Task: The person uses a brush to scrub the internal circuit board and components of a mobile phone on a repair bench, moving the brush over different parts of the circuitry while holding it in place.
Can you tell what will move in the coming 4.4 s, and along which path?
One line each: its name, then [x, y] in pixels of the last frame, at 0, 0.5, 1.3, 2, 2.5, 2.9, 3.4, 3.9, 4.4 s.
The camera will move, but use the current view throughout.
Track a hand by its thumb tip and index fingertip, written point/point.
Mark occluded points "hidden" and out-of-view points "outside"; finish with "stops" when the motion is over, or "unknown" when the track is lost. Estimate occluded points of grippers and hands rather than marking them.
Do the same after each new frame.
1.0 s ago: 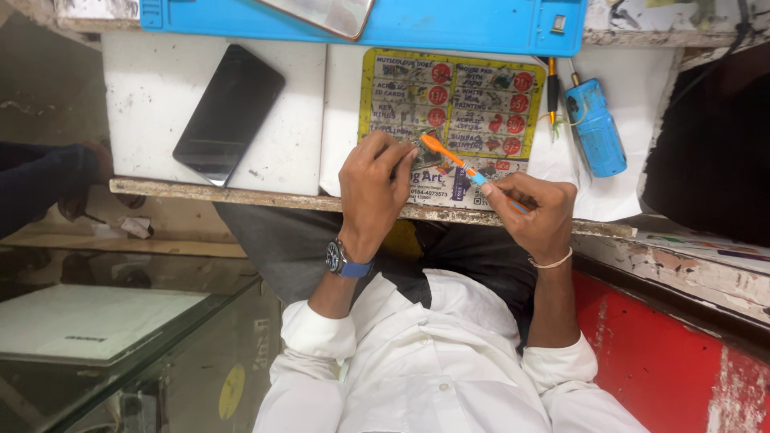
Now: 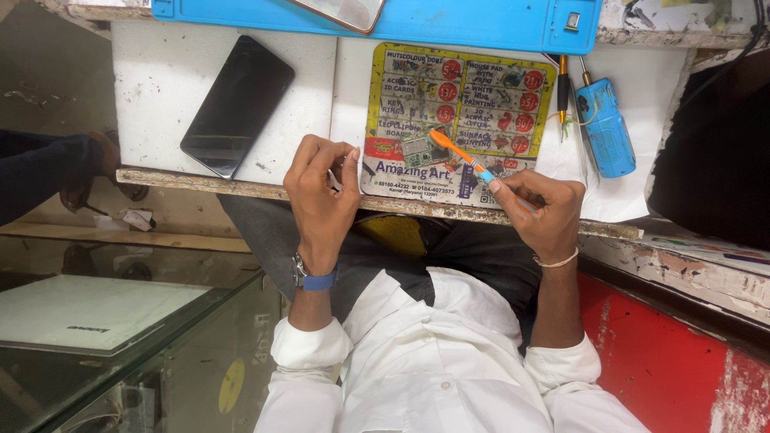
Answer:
left hand: [353, 154]/[351, 152] [336, 135]/[332, 135] [240, 288]/[239, 284] [245, 211]/[222, 193] [258, 200]/[233, 183] [364, 168]/[349, 143] [417, 165]/[407, 127] [419, 167]/[403, 126] [421, 165]/[407, 132]
right hand: [495, 180]/[503, 184] [495, 181]/[503, 185] [500, 176]/[508, 181] [497, 180]/[505, 179] [496, 180]/[505, 178] [494, 185]/[497, 166] [500, 178]/[505, 165] [495, 183]/[497, 174] [494, 180]/[500, 164]

